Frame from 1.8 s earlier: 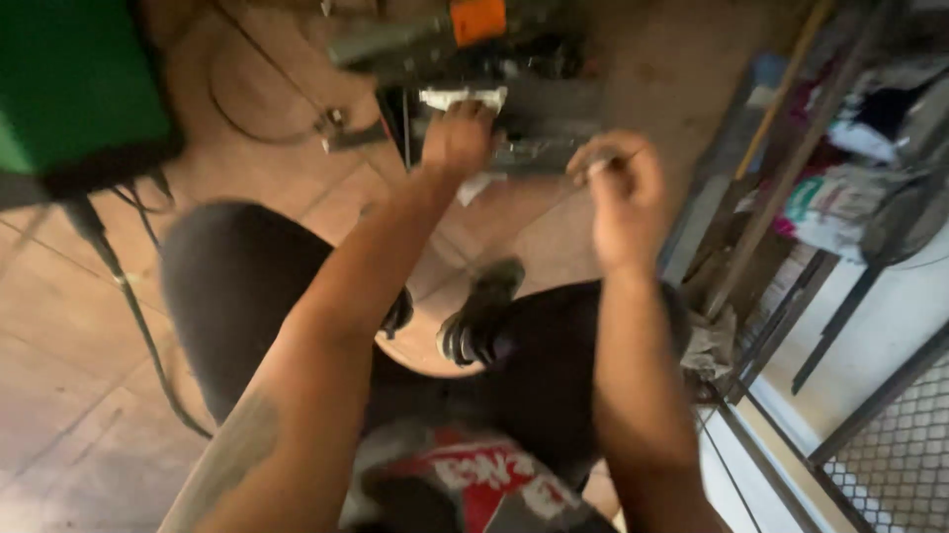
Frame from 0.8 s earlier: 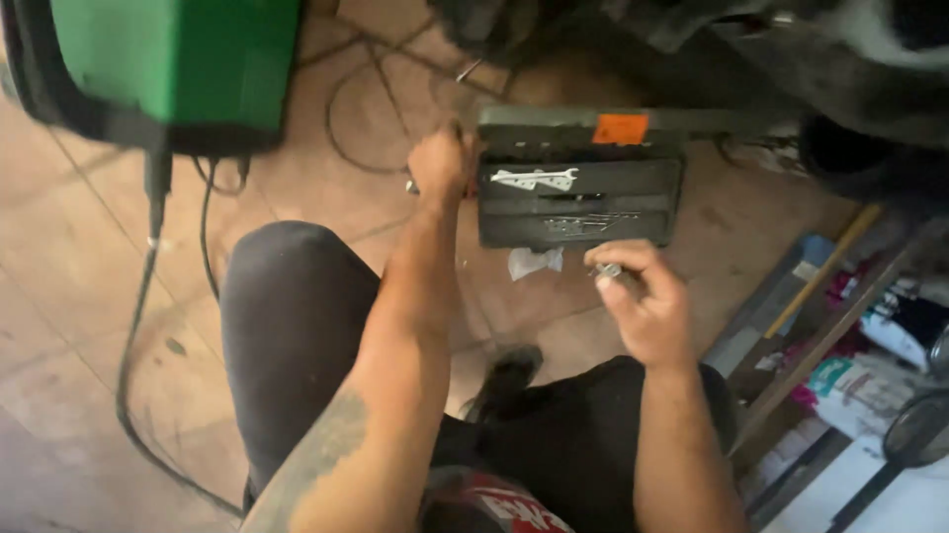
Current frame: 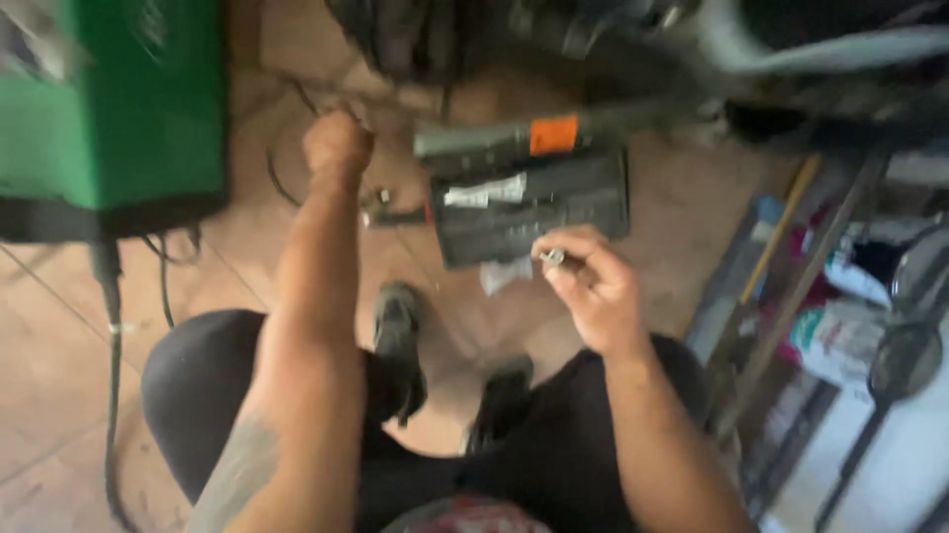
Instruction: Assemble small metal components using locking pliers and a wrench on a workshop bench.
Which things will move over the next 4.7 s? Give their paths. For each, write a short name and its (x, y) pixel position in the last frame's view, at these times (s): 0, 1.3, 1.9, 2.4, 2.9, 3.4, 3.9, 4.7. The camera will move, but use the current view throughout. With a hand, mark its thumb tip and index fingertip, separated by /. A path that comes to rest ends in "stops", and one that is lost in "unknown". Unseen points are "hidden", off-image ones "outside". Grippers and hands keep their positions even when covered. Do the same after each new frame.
small metal sleeve: (558, 258) (591, 253) outside hidden hidden hidden outside outside
silver bolt: (350, 114) (620, 225) outside hidden hidden hidden hidden hidden
left hand: (356, 128)/(343, 126) (643, 255)/(622, 236) outside unknown
right hand: (540, 259)/(539, 241) (585, 260)/(590, 238) outside unknown

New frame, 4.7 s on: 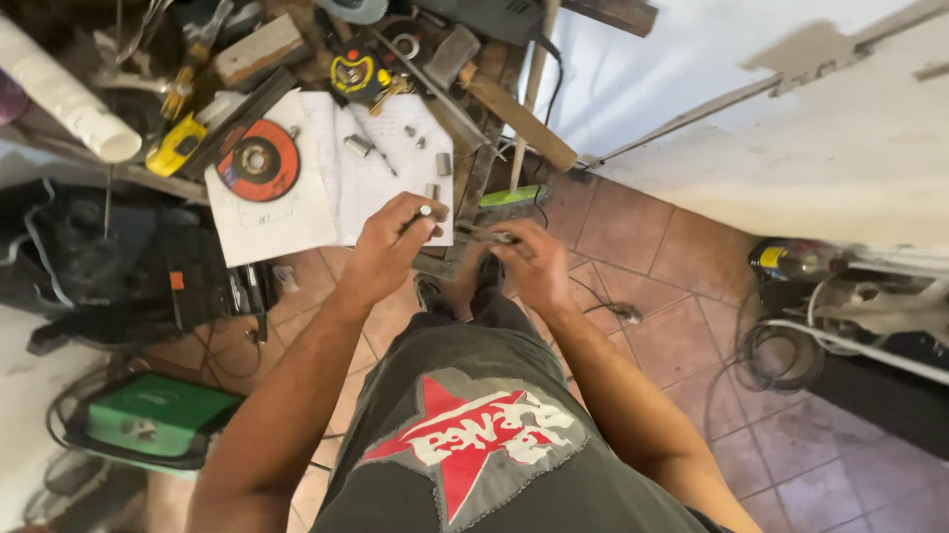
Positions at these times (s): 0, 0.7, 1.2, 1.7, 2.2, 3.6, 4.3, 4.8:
small metal sleeve: (501, 238) (465, 268) (447, 283) (437, 267) (438, 241) hidden hidden hidden
silver bolt: (423, 213) (424, 252) (405, 275) (392, 241) (393, 225) outside (319, 220) (438, 276)
silver locking pliers: (125, 62) (125, 62) (125, 62) (125, 62) (125, 62) (71, 21) (445, 326) (541, 353)
left hand: (428, 219)/(443, 211) (449, 253)/(450, 240) (425, 263)/(442, 268) (409, 236)/(441, 253) (409, 234)/(430, 249) (43, 178)/(71, 204) (340, 231)/(357, 257) (443, 289)/(457, 298)
right hand: (489, 245)/(489, 229) (466, 284)/(462, 261) (449, 294)/(444, 279) (450, 274)/(450, 260) (458, 265)/(458, 257) (122, 62)/(101, 11) (430, 323)/(434, 290) (521, 373)/(510, 348)

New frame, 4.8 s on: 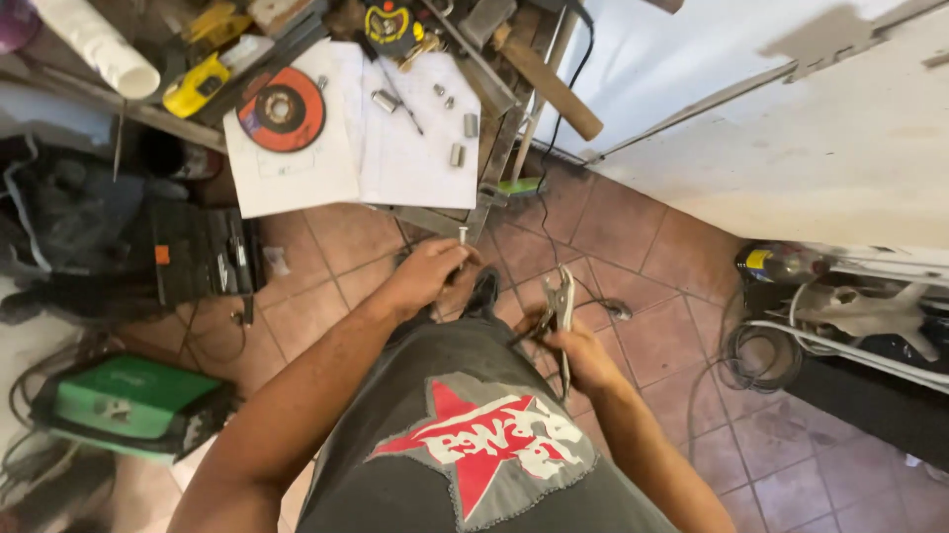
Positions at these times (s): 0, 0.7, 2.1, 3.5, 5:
small metal sleeve: hidden (467, 231) (428, 224) hidden hidden
silver bolt: (463, 235) hidden (409, 149) stops
silver locking pliers: (560, 320) (529, 283) (440, 278) (422, 260) (405, 238)
left hand: (464, 252)/(476, 263) (462, 243)/(457, 233) (417, 228)/(416, 222) (435, 252)/(428, 274) (409, 230)/(408, 263)
right hand: (539, 340)/(527, 317) (501, 274)/(500, 273) (430, 309)/(438, 279) (448, 306)/(432, 318) (469, 303)/(444, 324)

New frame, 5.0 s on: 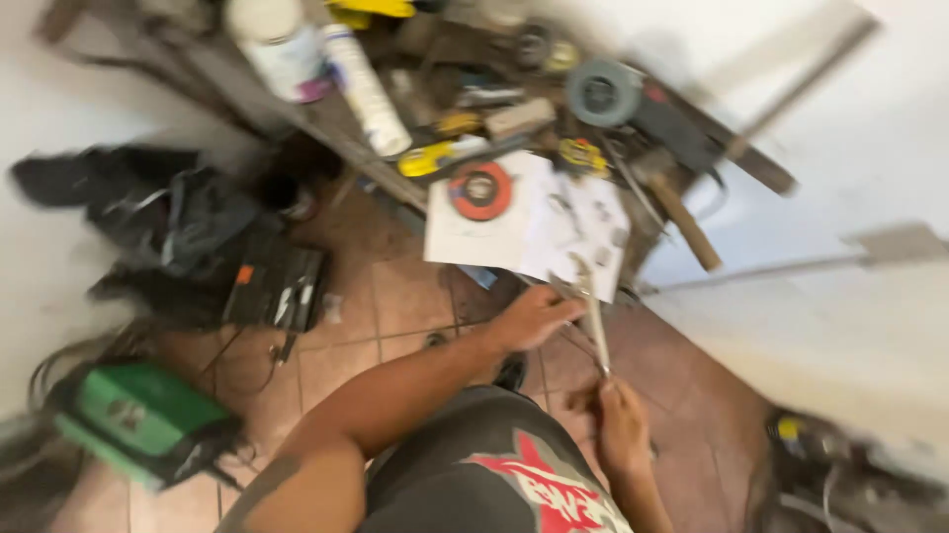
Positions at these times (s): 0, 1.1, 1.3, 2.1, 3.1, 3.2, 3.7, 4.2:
silver locking pliers: (590, 311) (585, 299) (587, 301) (578, 301) (580, 317) (574, 316) (640, 370) (644, 400)
left hand: (585, 306)/(569, 333) (581, 295)/(544, 320) (579, 292)/(551, 319) (572, 295)/(559, 313) (594, 301)/(595, 301) (589, 303)/(590, 303) (604, 366)/(590, 340) (534, 394)/(523, 382)
right hand: (611, 382)/(582, 396) (623, 370)/(585, 385) (609, 381)/(598, 372) (596, 375)/(589, 369) (618, 378)/(606, 372) (613, 381)/(596, 382) (619, 384)/(609, 401) (593, 403)/(593, 398)

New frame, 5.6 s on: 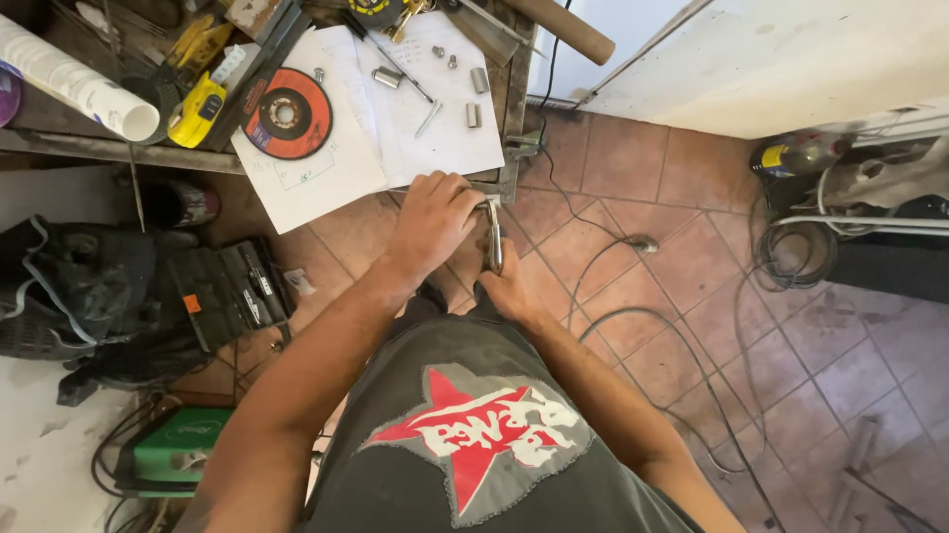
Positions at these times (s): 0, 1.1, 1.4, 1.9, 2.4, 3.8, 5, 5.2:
silver bolt: (429, 120) (429, 120) (429, 120) (429, 120) (429, 120) (429, 120) (429, 120) (457, 136)
wooden-handled hammer: (546, 13) (546, 13) (546, 13) (546, 13) (546, 13) hidden outside outside
left hand: (478, 212)/(477, 201) (473, 203)/(472, 200) (469, 196)/(472, 199) (466, 199)/(462, 201) (470, 201)/(458, 205) (496, 303)/(494, 284) (424, 131)/(409, 118) (422, 126)/(415, 125)
right hand: (483, 277)/(481, 247) (471, 264)/(475, 249) (472, 267)/(477, 252) (474, 258)/(479, 238) (471, 252)/(481, 236) (472, 232)/(482, 240) (562, 62)/(570, 15) (549, 41)/(562, 11)

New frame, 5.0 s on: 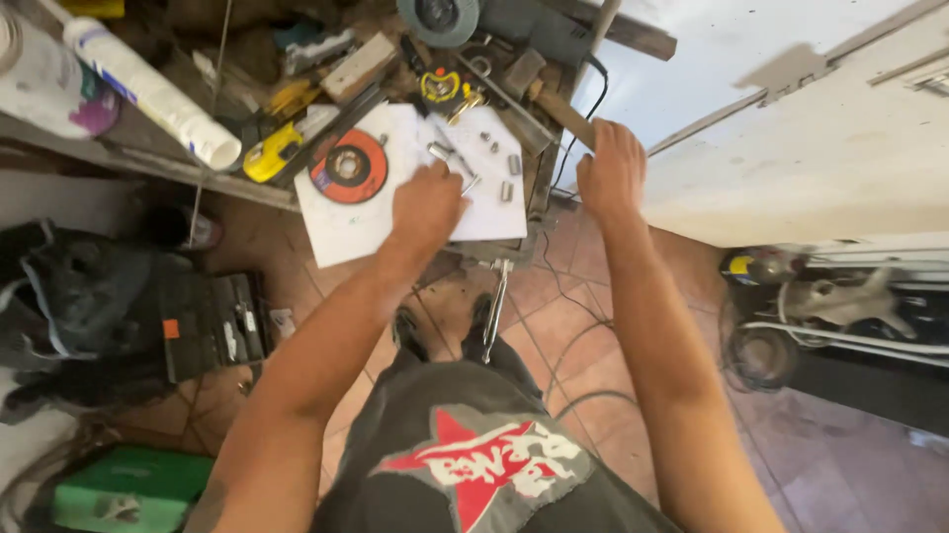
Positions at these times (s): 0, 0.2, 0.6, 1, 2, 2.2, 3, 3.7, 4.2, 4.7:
silver bolt: (469, 185) (492, 203) (546, 245) (544, 272) stops
wooden-handled hammer: (555, 104) (554, 104) (672, 287) (603, 336) (568, 333) (558, 329) (575, 333) (559, 333) (556, 333) (545, 333)
left hand: (464, 198)/(453, 186) (461, 194)/(454, 192) (546, 256)/(553, 241) (543, 275)/(533, 268) (536, 285)/(525, 274) (535, 282)/(526, 274) (533, 281)/(530, 275) stops
right hand: (582, 161)/(593, 128) (575, 144)/(587, 124) (640, 294)/(639, 287) (577, 341)/(571, 337) (547, 328)/(542, 328) (535, 326)/(534, 328) (552, 326)/(543, 327) (536, 326)/(531, 329) stops

